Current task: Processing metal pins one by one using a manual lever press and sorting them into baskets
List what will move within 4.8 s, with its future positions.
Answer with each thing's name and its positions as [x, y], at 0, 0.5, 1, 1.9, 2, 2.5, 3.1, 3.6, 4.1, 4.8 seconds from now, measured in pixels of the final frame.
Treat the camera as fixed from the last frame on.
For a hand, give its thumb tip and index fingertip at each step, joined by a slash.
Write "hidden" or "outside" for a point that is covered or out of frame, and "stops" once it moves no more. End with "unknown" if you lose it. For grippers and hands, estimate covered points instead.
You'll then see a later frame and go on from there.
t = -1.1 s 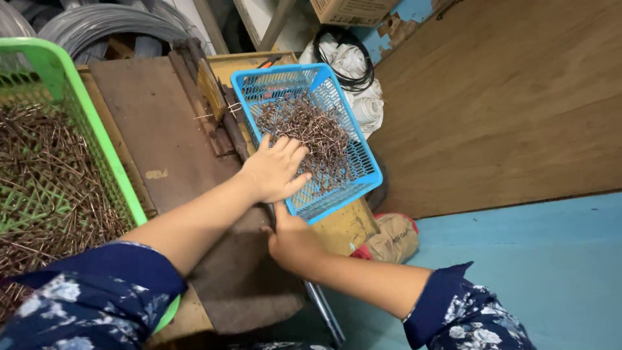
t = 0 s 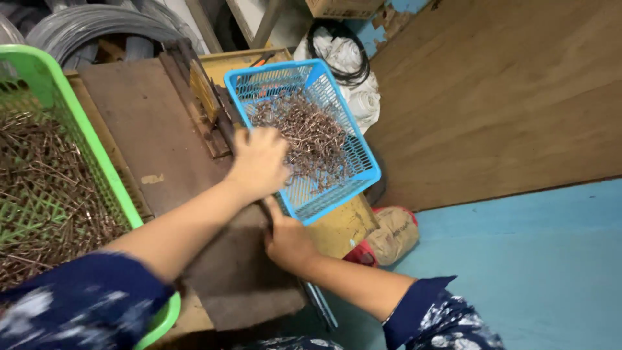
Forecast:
steel press lever handle: [266, 202] [256, 194] [282, 181] [256, 195] [256, 193] [252, 194] [261, 178] stops
copper-colored bent metal pin: hidden [199, 118] [206, 142] [192, 123] [185, 133] [181, 180] hidden hidden hidden hidden
left hand: [286, 169]/[282, 150] [189, 121]/[185, 119] [205, 144]/[200, 142] [199, 126]/[194, 111] [195, 147]/[191, 130] [199, 188]/[201, 180] [80, 175]/[60, 173] [79, 184]/[14, 160] [56, 180]/[33, 172] [43, 199]/[15, 213]
right hand: [267, 232]/[269, 198] [258, 229]/[260, 185] [279, 205]/[272, 151] [259, 231]/[259, 184] [260, 230]/[259, 184] [260, 229]/[258, 185] [271, 218]/[271, 178] stops

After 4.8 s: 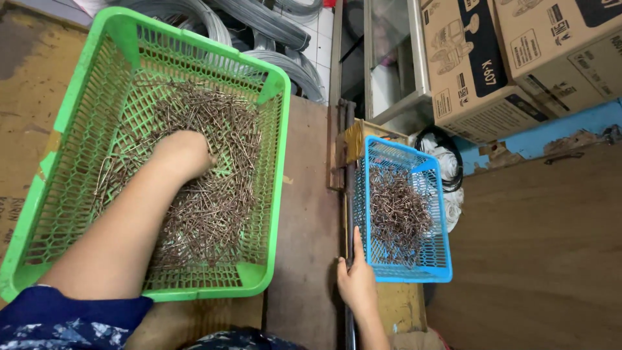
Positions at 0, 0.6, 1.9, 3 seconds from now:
steel press lever handle: [350, 224] [349, 223] [354, 232] [398, 229]
copper-colored bent metal pin: hidden [218, 137] [260, 143] [331, 159]
left hand: [220, 161]/[197, 161] [229, 145]/[229, 141] [250, 146]/[249, 140] [329, 156]/[329, 159]
right hand: [342, 261]/[358, 227] [343, 261]/[358, 227] [344, 264]/[360, 225] [391, 250]/[396, 206]

